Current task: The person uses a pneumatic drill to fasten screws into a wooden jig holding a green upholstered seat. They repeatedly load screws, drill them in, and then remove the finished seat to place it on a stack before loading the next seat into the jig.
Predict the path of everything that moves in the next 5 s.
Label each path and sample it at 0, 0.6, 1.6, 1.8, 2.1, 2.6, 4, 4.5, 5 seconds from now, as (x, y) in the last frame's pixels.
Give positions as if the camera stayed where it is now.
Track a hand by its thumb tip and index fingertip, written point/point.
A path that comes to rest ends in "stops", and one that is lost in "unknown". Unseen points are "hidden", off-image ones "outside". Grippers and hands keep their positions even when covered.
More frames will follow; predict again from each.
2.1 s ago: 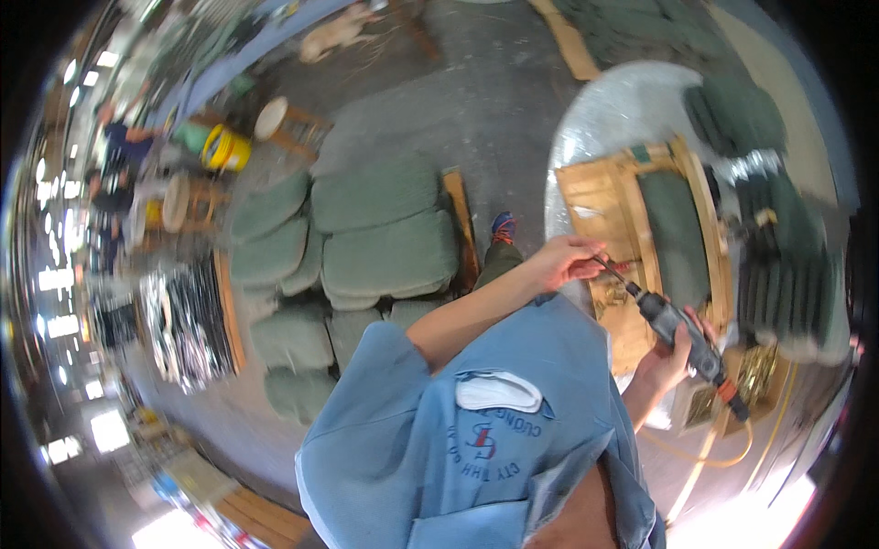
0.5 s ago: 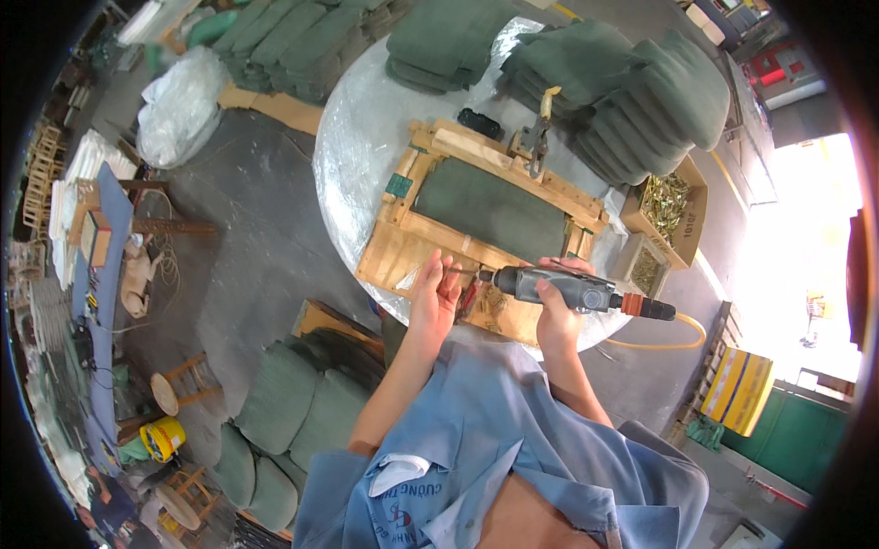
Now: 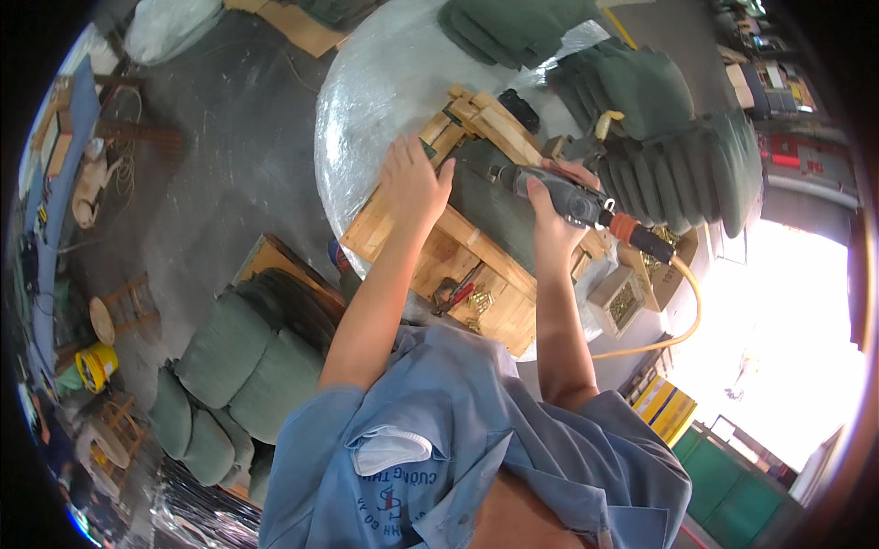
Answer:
pneumatic drill: (577, 203) (552, 149) (638, 312) (598, 352) (568, 310) (584, 277) hidden hidden (588, 304)
yellow-handled toggle clamp: (591, 140) (591, 140) (591, 140) (591, 140) (591, 140) (591, 140) (578, 126) (592, 132) (620, 161)
right hand: (534, 181)/(565, 167) (509, 138)/(536, 123) (636, 299)/(647, 288) (616, 350)/(608, 337) (584, 321)/(574, 302) (576, 285)/(569, 279) (592, 83)/(589, 89) (613, 88)/(610, 98) (510, 274)/(506, 266)

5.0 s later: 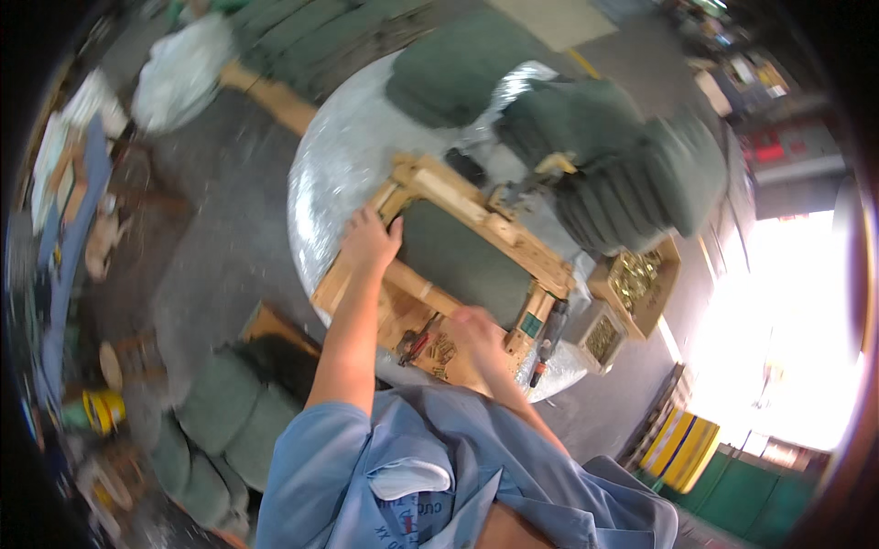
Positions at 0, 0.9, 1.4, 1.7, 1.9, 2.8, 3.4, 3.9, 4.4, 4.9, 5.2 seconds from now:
notched wooden bar: (492, 224) (492, 224) (492, 224) (492, 224) (492, 224) (492, 224) (492, 224) (492, 224) (492, 224) (464, 224) (377, 316)
left hand: (396, 221)/(364, 206) (296, 318)/(300, 326) (270, 375)/(295, 393) unknown
right hand: (460, 317)/(457, 311) (431, 329)/(434, 323) (455, 315)/(472, 299) (457, 319)/(469, 303) (457, 331)/(472, 308) (454, 332)/(469, 309) (448, 330)/(464, 307) (454, 329)/(462, 312) (550, 267)/(518, 270) (527, 259)/(509, 254) (470, 325)/(456, 316)

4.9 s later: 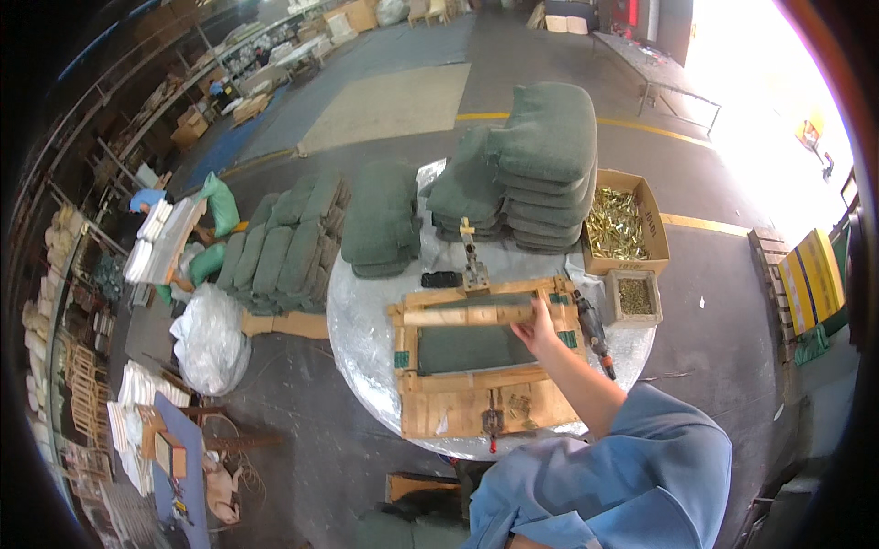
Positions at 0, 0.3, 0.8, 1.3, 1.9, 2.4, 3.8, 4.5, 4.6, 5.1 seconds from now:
green upholstered seat: (474, 343) (474, 343) (474, 343) (474, 343) (474, 343) (491, 336) (346, 263) (459, 170) (450, 164) (450, 164)
green upholstered seat: (379, 213) (379, 213) (379, 213) (379, 213) (379, 213) (379, 213) (379, 213) (379, 213) (379, 213) (365, 200)
notched wooden bar: (470, 316) (446, 417) (399, 403) (362, 364) (369, 363) (363, 364) (333, 321) stops
wooden clamping rail: (481, 380) (481, 380) (481, 380) (475, 380) (446, 381) (412, 349) stops
left hand: (453, 500)/(467, 504) (343, 453)/(343, 449) (417, 433)/(410, 417) (387, 362)/(367, 359) (395, 368)/(372, 362) (393, 369)/(371, 363) (348, 269)/(365, 265) (390, 296)/(395, 300) (378, 273)/(383, 280) (352, 224)/(355, 222)
right hand: (532, 300)/(522, 307) (524, 377)/(515, 379) (458, 377)/(453, 379) (531, 365)/(542, 374) (493, 384)/(499, 380) (529, 335)/(537, 355) (422, 341)/(420, 335) (470, 203)/(475, 213) (438, 248)/(438, 248) (494, 391)/(490, 388)

